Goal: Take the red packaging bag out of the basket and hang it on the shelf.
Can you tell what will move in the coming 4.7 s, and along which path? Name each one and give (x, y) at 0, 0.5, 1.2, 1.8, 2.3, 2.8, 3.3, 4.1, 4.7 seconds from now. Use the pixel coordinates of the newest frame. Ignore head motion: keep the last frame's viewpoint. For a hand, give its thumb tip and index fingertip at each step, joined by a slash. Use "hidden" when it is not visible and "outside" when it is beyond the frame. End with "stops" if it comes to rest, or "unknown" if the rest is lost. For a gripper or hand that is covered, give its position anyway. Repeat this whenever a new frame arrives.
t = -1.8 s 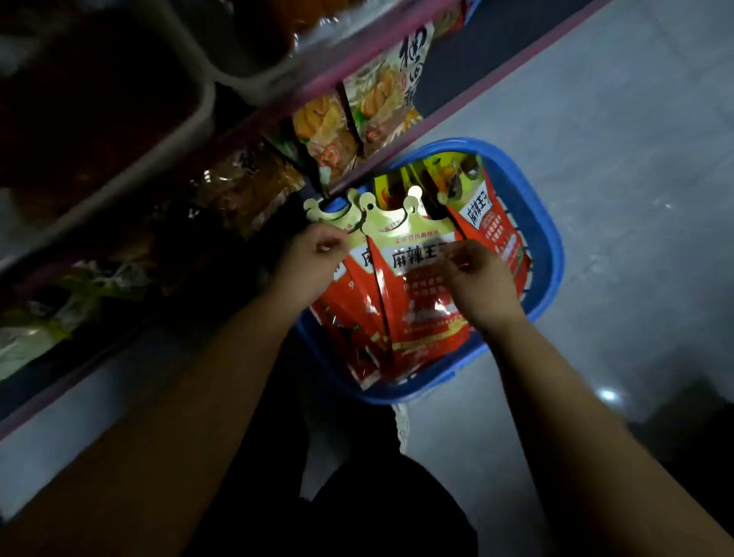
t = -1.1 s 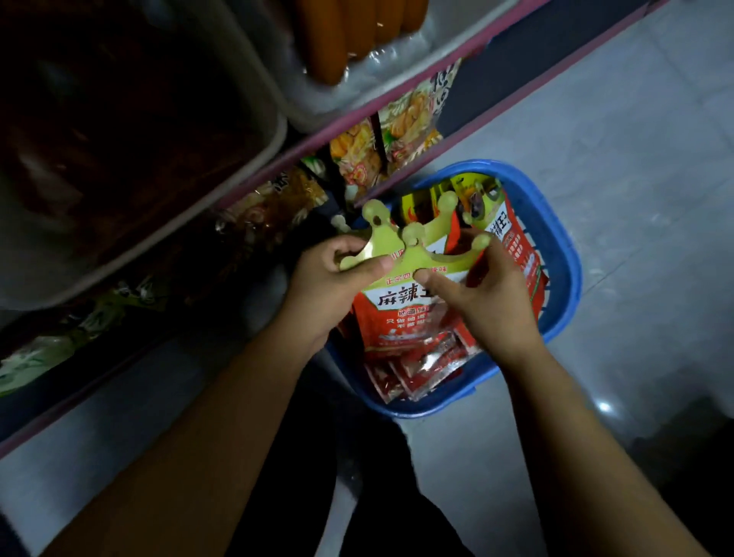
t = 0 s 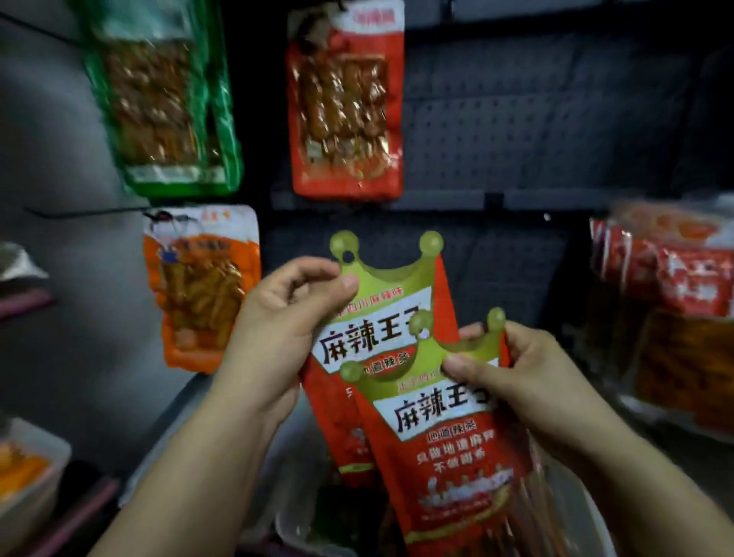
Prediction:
red crown-top snack bag: (365, 345) (310, 268) (303, 291) (311, 290) (310, 280) (349, 259) (340, 228) stops
red crown-top snack bag: (447, 442) (372, 357) (363, 376) (361, 373) (360, 355) (370, 329) (346, 316) (308, 303) (338, 296)
left hand: (360, 286)/(355, 282) (338, 215)/(331, 213) (317, 202)/(321, 205) (327, 213)/(331, 214) (341, 230)/(340, 229) (362, 215)/(359, 220) (322, 229)/(320, 221) (321, 198)/(319, 203) (327, 208)/(328, 210)
right hand: (436, 375)/(447, 343) (397, 306)/(411, 300) (378, 318)/(391, 307) (379, 317)/(387, 311) (382, 301)/(395, 299) (393, 291)/(411, 295) (375, 275)/(390, 276) (334, 248)/(340, 248) (368, 261)/(365, 257)

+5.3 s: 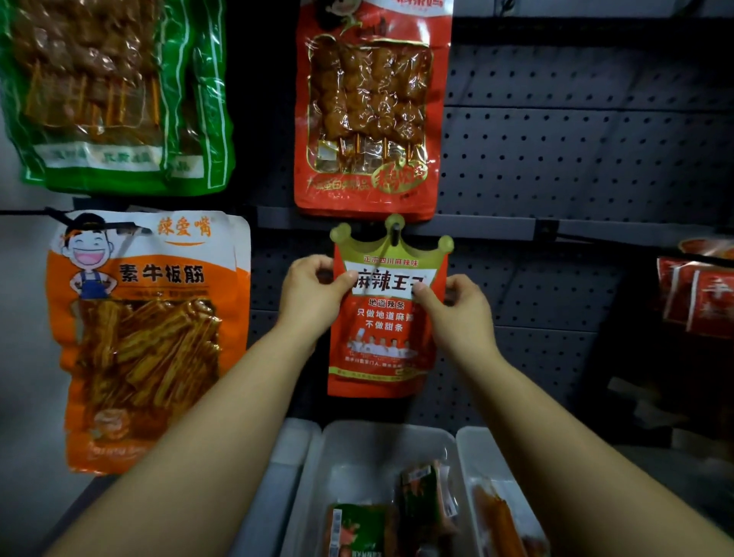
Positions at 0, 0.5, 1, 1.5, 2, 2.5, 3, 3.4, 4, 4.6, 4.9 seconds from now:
red crown-top snack bag: (384, 312) (388, 304) (387, 309) (387, 309) (393, 299) stops
red crown-top snack bag with green stripe: hidden hidden hidden hidden hidden hidden outside outside outside (489, 486) (418, 409)
left hand: (352, 268)/(347, 270) (361, 281)/(340, 272) (367, 329)/(353, 323) (354, 359)/(323, 337) outside outside outside outside outside (472, 407)/(490, 389) (395, 280)/(393, 256)
right hand: (417, 278)/(428, 287) (421, 287)/(430, 293) (411, 336)/(414, 345) (415, 371)/(429, 351) outside unknown

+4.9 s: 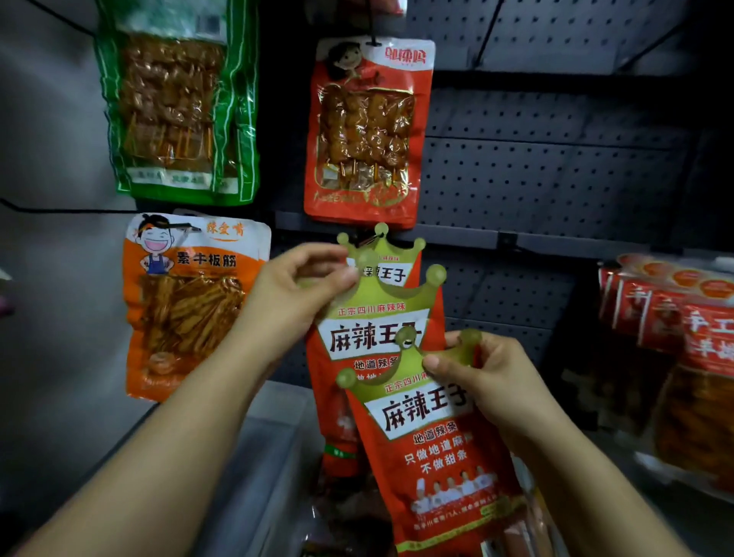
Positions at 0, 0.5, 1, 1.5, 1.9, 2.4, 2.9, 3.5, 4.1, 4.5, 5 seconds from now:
red crown-top snack bag with green stripe: (361, 350) (346, 321) (347, 318) (353, 293) (353, 287) (392, 253) (392, 253) (392, 253) (392, 253) hidden hidden
red crown-top snack bag: (434, 448) (424, 420) (416, 408) (393, 376) (397, 354) (402, 365) (368, 369) (357, 355) (371, 320) (369, 311) (375, 296)
left hand: (356, 271)/(355, 255) (351, 209)/(355, 214) (356, 231)/(363, 241) (357, 251)/(350, 253) (361, 251)/(353, 244) (340, 259)/(325, 236) (363, 275)/(368, 273) (355, 223)/(356, 228) (355, 248)/(350, 234) (342, 267)/(342, 267) (347, 276)/(341, 274)
right hand: (420, 358)/(423, 348) (423, 335)/(421, 313) (412, 333)/(415, 322) (402, 311)/(409, 311) (409, 295)/(413, 296) (411, 304)/(418, 306) (378, 307)/(388, 306) (381, 291)/(373, 295) (402, 296)/(398, 300) (399, 285)/(400, 293) (401, 292)/(413, 300)

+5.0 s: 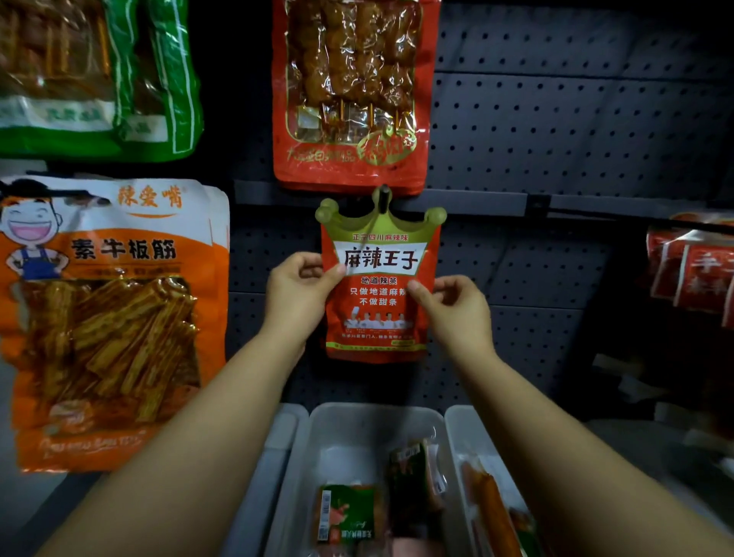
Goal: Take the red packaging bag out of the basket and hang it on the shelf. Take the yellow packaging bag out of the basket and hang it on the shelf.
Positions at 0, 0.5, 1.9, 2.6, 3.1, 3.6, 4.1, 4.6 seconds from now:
red crown-top snack bag: (378, 285) (380, 292) hidden hidden hidden hidden hidden (393, 268)
left hand: (340, 262)/(332, 259) (328, 322)/(311, 312) outside outside outside outside outside outside
right hand: (413, 278)/(428, 287) (420, 333)/(434, 333) unknown

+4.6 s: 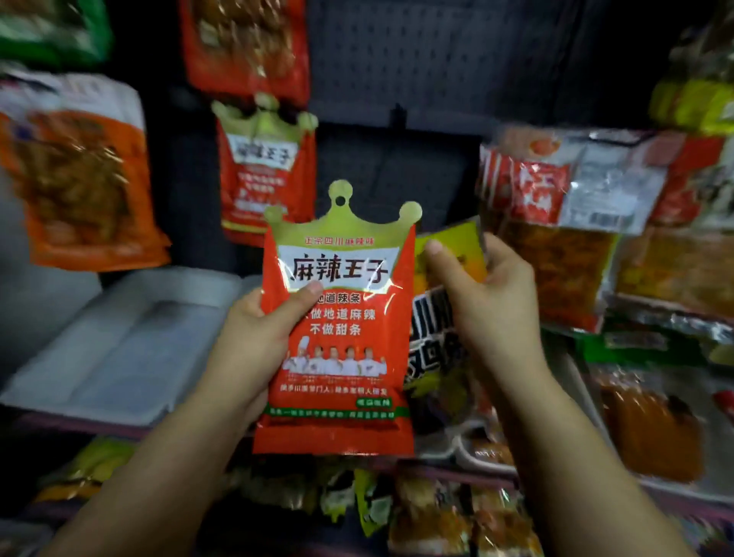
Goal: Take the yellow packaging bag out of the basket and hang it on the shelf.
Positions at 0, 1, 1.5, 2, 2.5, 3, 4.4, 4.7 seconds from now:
red crown-top snack bag with green stripe: (338, 333) (204, 222) (212, 214) (235, 211) (262, 194) (259, 188) (259, 178) (259, 178)
yellow and orange snack bag: (442, 339) (242, 167) (252, 177) (282, 221) (299, 245) (294, 257) (323, 216) (370, 207)
left hand: (326, 287)/(325, 290) (162, 92)/(157, 87) (192, 71)/(189, 61) (196, 116)/(189, 100) (240, 134)/(233, 135) (246, 142)/(232, 128) (327, 149)/(330, 149) (380, 108)/(379, 104)
right hand: (427, 244)/(433, 261) (220, 151)/(230, 156) (236, 144)/(244, 148) (263, 155)/(270, 170) (286, 149)/(297, 171) (288, 203)/(297, 210) (393, 152)/(390, 170) (447, 110)/(441, 142)

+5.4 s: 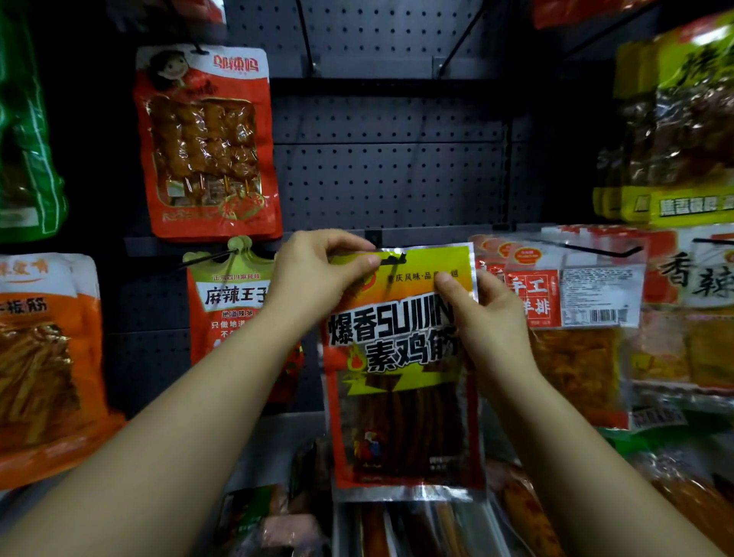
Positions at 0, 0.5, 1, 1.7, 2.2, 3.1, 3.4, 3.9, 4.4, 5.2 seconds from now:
yellow and orange snack bag: (401, 370) (377, 346) (371, 317) (366, 314) (374, 318) hidden hidden hidden hidden hidden
left hand: (381, 255)/(377, 247) (350, 280)/(342, 266) (343, 279)/(336, 275) (341, 319)/(338, 312) (385, 471)/(381, 449) outside outside outside outside outside
right hand: (439, 275)/(435, 282) (428, 295)/(426, 301) (411, 282)/(415, 287) (403, 322)/(412, 327) (478, 466)/(479, 460) outside outside outside outside outside

